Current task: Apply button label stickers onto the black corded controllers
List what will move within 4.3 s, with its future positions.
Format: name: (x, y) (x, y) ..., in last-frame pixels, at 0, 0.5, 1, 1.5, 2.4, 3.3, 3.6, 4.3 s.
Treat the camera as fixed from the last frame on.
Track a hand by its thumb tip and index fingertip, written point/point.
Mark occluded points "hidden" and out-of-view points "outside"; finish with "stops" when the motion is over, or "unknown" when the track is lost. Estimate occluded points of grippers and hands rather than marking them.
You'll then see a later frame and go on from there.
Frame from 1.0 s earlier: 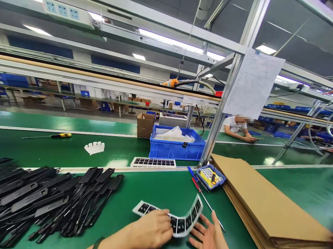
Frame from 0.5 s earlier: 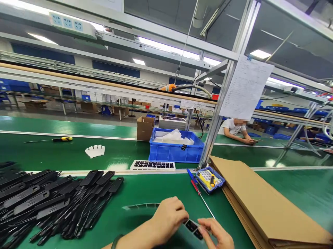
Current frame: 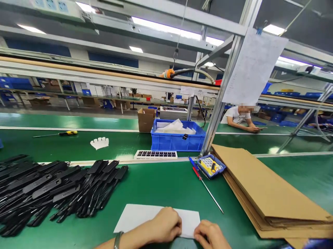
white sheet of black button labels: (158, 221) (159, 220) (157, 219) (158, 212) (162, 212) (166, 209) stops
left hand: (179, 233)/(178, 233) (185, 231)/(187, 234) (186, 223)/(185, 229) (172, 221)/(174, 224) (159, 219)/(159, 222) (144, 219)/(143, 222) (142, 214)/(143, 218) (127, 211)/(129, 216)
right hand: (197, 235)/(195, 241) (202, 232)/(197, 238) (199, 224)/(196, 229) (191, 220)/(189, 224) (174, 218)/(171, 225) (163, 215)/(160, 221) (157, 215)/(154, 220) (156, 214)/(154, 220)

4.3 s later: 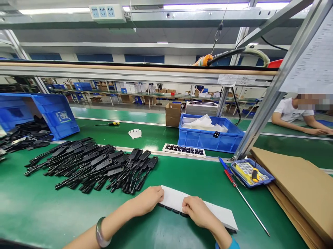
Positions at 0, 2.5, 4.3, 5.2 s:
white sheet of black button labels: (197, 207) (193, 198) (190, 161) (190, 161)
black button label sticker: hidden hidden (258, 215) (218, 189)
left hand: (159, 196)/(161, 201) (168, 187)/(164, 185) unknown
right hand: (186, 207)/(183, 212) (223, 209)/(225, 213) (273, 220)/(270, 222) (228, 190)/(227, 191)

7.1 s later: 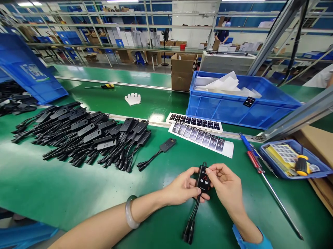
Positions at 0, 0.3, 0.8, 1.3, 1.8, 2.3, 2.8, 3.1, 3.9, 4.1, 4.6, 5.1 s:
black corded controller: (201, 188) (201, 189) (198, 185) (202, 185) (234, 187) (274, 189) stops
black corded controller: (163, 149) (163, 149) (163, 149) (163, 149) (163, 149) (163, 149) (189, 174) (205, 190) (205, 191) (206, 190) (205, 191) (200, 184)
black button label sticker: (204, 180) (205, 180) (200, 174) (202, 172) (221, 175) (240, 177) (258, 180) stops
black button label sticker: (220, 145) (220, 145) (220, 145) (220, 145) (230, 151) (241, 142) (216, 171) (211, 179) (208, 181) (208, 181) (207, 182) (201, 173)
left hand: (208, 192)/(206, 175) (207, 192)/(205, 176) (198, 170)/(201, 171) (199, 170)/(206, 166) (202, 165)/(201, 150) (184, 148)/(188, 136) (201, 170)/(197, 166) (213, 198)/(211, 173) (211, 194)/(212, 174) (211, 195)/(213, 174) (211, 198)/(212, 177) (200, 169)/(205, 170)
right hand: (207, 169)/(209, 171) (207, 169)/(210, 170) (193, 186)/(198, 159) (201, 176)/(205, 157) (233, 154)/(229, 147) (255, 144)/(250, 145) (226, 164)/(223, 167) (217, 168)/(215, 171) (210, 170)/(210, 172) (210, 170)/(210, 173) (210, 170)/(212, 165) (195, 185)/(199, 159)

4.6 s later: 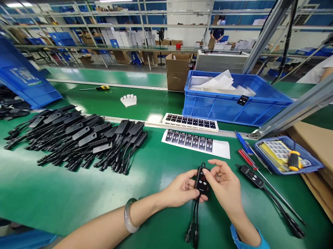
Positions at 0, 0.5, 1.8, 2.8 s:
black corded controller: (201, 190) (195, 184) (245, 171) (247, 173)
black button label sticker: (203, 181) (196, 173) (234, 162) hidden
black button label sticker: (209, 145) (209, 145) (209, 145) (209, 162)
left hand: (206, 197)/(208, 176) (195, 169)/(200, 169) (181, 163)/(181, 150) (139, 133)/(136, 125)
right hand: (205, 169)/(208, 164) (190, 185)/(195, 159) (238, 170)/(233, 159) (220, 159)/(221, 159)

